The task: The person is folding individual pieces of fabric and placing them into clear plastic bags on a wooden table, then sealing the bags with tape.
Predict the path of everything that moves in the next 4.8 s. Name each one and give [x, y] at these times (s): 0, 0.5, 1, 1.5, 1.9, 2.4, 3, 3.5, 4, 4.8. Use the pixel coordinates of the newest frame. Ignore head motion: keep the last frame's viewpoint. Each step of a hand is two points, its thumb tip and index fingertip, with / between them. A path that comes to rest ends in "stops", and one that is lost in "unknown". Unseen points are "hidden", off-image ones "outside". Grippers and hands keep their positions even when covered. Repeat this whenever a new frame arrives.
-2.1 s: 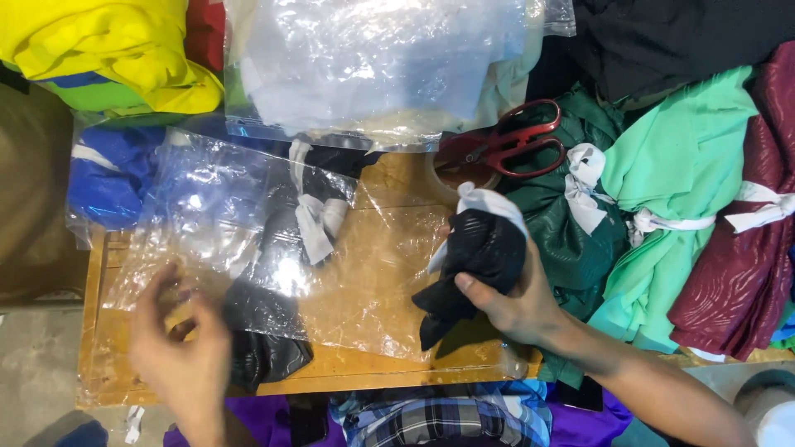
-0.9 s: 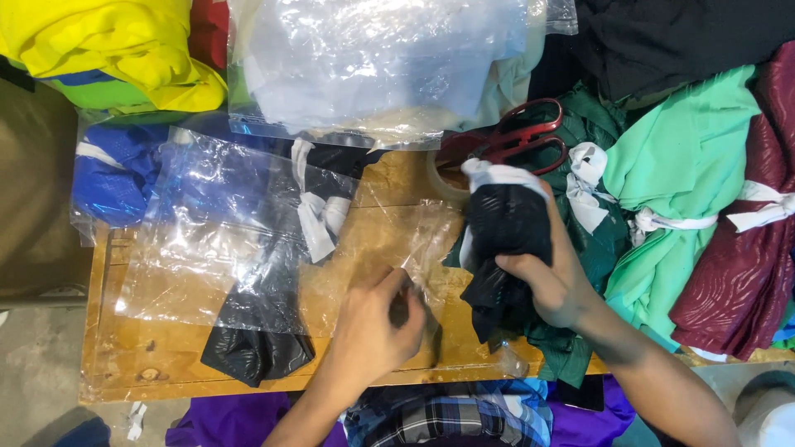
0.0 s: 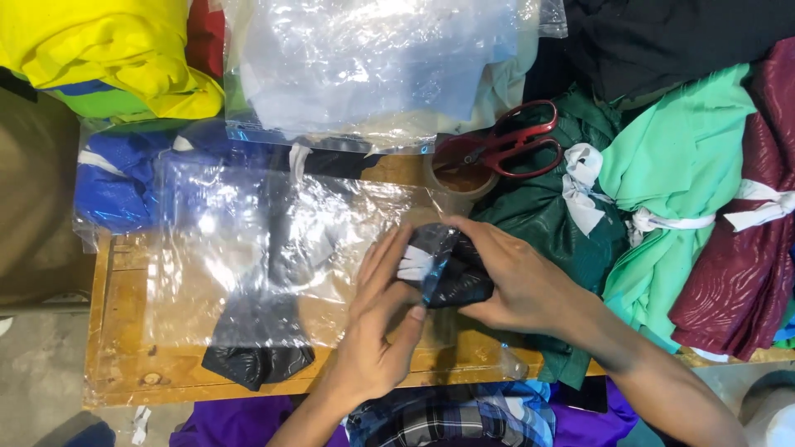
clear plastic bag: [298, 255] [320, 295] [355, 314] [332, 262] [333, 245] [366, 269] [388, 266] [382, 264] [385, 268] [381, 277]
folded black fabric bundle with white tie: [445, 266] [391, 263] [374, 312] [386, 262] [390, 259] [379, 285] [380, 274] [380, 274] [369, 272] [316, 270]
left hand: [419, 305]/[424, 314] [480, 363]/[483, 352] [506, 373]/[496, 375] [303, 360]/[268, 389] [360, 348]/[334, 338] [426, 323]/[421, 284] [436, 332]/[432, 286] [406, 309]/[428, 283] [422, 313]/[439, 297] [447, 330]/[468, 326]
right hand: [447, 309]/[443, 223] [431, 289]/[418, 229] [418, 302]/[395, 257] [432, 273]/[424, 235] [434, 271]/[430, 235] [414, 296]/[402, 249] [419, 294]/[418, 225] [417, 325]/[400, 288] [421, 309]/[366, 280] [385, 281]/[311, 278]

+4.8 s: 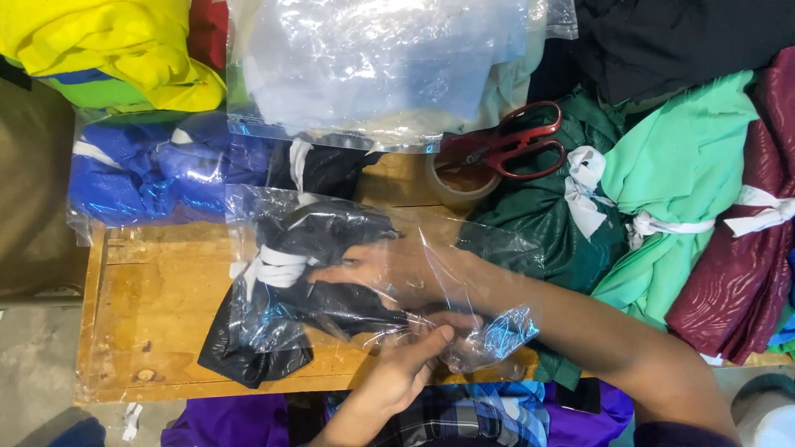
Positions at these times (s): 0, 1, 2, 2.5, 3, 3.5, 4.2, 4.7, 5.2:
clear plastic bag: [383, 276] [391, 287] [392, 285] [395, 287] [396, 292] stops
folded black fabric bundle with white tie: [317, 267] [312, 281] [305, 283] [308, 286] [307, 290] [308, 288] [306, 289] [312, 283] [312, 283]
small black fabric bundle with white tie: [325, 163] [325, 163] [325, 163] [325, 163] [325, 163] [319, 161] [376, 180] [420, 184] [400, 174]
left hand: [448, 329]/[469, 326] [458, 352]/[463, 368] [399, 295]/[388, 233] [389, 282]/[384, 228] [395, 284]/[387, 236] [398, 287]/[393, 245] [394, 285]/[387, 246] [396, 291]/[370, 225] [407, 295]/[415, 247]
right hand: [386, 279]/[312, 275] [364, 292]/[308, 285] [382, 299]/[398, 296] [443, 325]/[390, 287] [473, 213]/[466, 203] [354, 203]/[297, 173] [424, 183]/[380, 164] [465, 193]/[437, 157] [406, 188]/[412, 150]

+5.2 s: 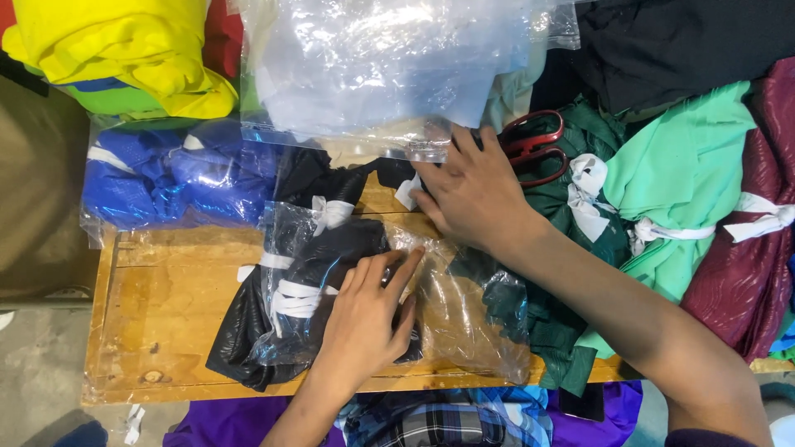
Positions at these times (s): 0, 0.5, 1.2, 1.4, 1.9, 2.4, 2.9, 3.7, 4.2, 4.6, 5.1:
clear plastic bag: [404, 296] [392, 287] [385, 289] [394, 289] [392, 292] [390, 292] [393, 294] [384, 287] stops
folded black fabric bundle with white tie: [320, 286] [320, 286] [320, 286] [320, 286] [320, 286] [320, 286] [309, 287] [306, 269] stops
small black fabric bundle with white tie: [410, 178] [443, 184] stops
left hand: [413, 297]/[421, 250] [433, 355]/[439, 349] [480, 355]/[476, 292] [499, 330]/[494, 276] [481, 303]/[487, 286] [474, 303]/[495, 301] [470, 317]/[498, 319] [472, 330]/[487, 331] [475, 329]/[494, 334] [485, 337]/[502, 337] [491, 361]/[515, 348]
right hand: [412, 192]/[418, 155] [343, 226]/[320, 186] [468, 233]/[442, 220] [521, 239]/[520, 232] [493, 301]/[480, 287] [461, 320]/[435, 297] [353, 339]/[314, 280] [332, 315]/[316, 242] [336, 317]/[301, 262] [337, 310]/[303, 256] [339, 315]/[316, 258]

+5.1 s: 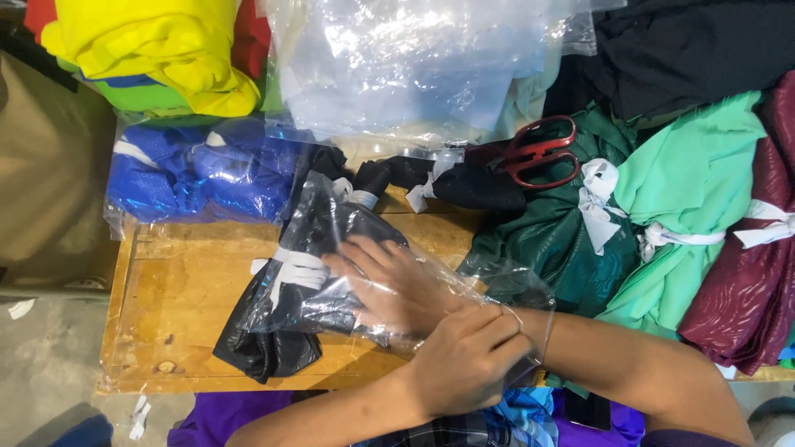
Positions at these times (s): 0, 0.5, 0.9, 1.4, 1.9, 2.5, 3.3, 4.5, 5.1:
clear plastic bag: [400, 283] [410, 285] [417, 286] [417, 286] [417, 292] [327, 250] [327, 250] [327, 250] [391, 280]
folded black fabric bundle with white tie: [320, 263] [304, 274] stops
long black patterned fabric bundle with white tie: [253, 335] [253, 335] [278, 255] [232, 247] [324, 250] [428, 286] [496, 244] [515, 219] [581, 205]
left hand: [498, 358]/[522, 345] [265, 262]/[272, 209] [298, 257]/[266, 229] [215, 265]/[178, 221] [311, 263]/[274, 198] [460, 293]/[458, 186] [463, 295]/[482, 227] [490, 274]/[484, 219] [505, 338]/[538, 315]
right hand: [347, 311]/[327, 254] [452, 348]/[408, 304] [589, 325]/[502, 322] [517, 307]/[481, 276] [544, 302]/[499, 311] [476, 285]/[442, 219] [518, 223]/[538, 175] [550, 238]/[542, 147] [584, 221]/[587, 150]

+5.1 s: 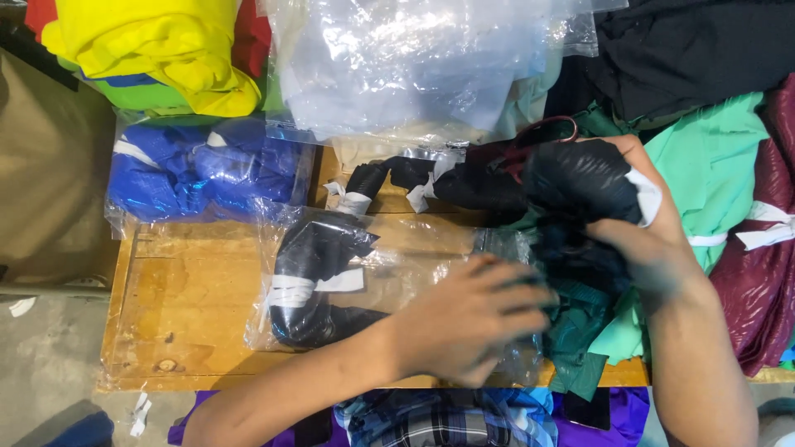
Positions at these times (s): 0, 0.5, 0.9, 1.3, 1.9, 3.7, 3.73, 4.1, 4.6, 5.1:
clear plastic bag: [391, 283] [389, 282] [388, 278] [385, 277] [376, 274] [386, 286] [386, 287] [387, 286] [388, 285] [395, 293]
long black patterned fabric bundle with white tie: [581, 211] [601, 297] [577, 300] [571, 326] [548, 336] [349, 282] [350, 282] [341, 284] [339, 286] [349, 310]
left hand: [505, 343]/[537, 320] [497, 348]/[526, 334] [506, 345]/[532, 339] [508, 353]/[539, 347] [496, 345]/[528, 352] [531, 379]/[537, 393] [530, 378]/[537, 392] [504, 368]/[536, 382] [505, 376]/[545, 380] [403, 253]/[411, 228]
right hand: [584, 226]/[588, 155] [614, 299]/[556, 261] [557, 309]/[502, 264] [564, 335]/[498, 298] [495, 320]/[479, 249] [387, 303]/[371, 309] [385, 301]/[370, 308] [372, 319]/[354, 301] [370, 308]/[341, 281] [378, 304]/[383, 299]

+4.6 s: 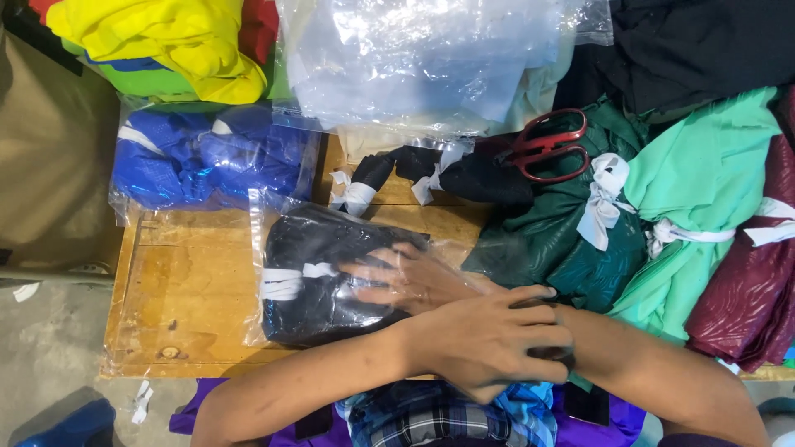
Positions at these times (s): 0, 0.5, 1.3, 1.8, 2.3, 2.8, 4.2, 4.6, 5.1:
long black patterned fabric bundle with white tie: [345, 276] [356, 301] [344, 301] [360, 292] stops
small black fabric bundle with white tie: [467, 175] [467, 175] [467, 175] [467, 175] [467, 175] [466, 176] [469, 177] [519, 181] [544, 236]
small black fabric roll with white tie: [364, 187] [364, 187] [364, 187] [379, 157] [367, 161] [422, 182] [412, 188] [425, 174] [425, 174]
left hand: [511, 368]/[552, 373] [411, 244]/[419, 220] [421, 233]/[423, 239] [389, 208]/[399, 187] [357, 194]/[344, 150] [428, 174]/[412, 166] [422, 189]/[423, 153] [457, 251]/[452, 221] [422, 229]/[447, 223]
right hand: [375, 299]/[346, 272] [383, 296]/[388, 291] [358, 301]/[331, 272] [364, 299]/[351, 276] [563, 277]/[525, 305] [475, 193]/[470, 158] [478, 191]/[474, 165] [539, 177]/[515, 202] [550, 256]/[541, 221]

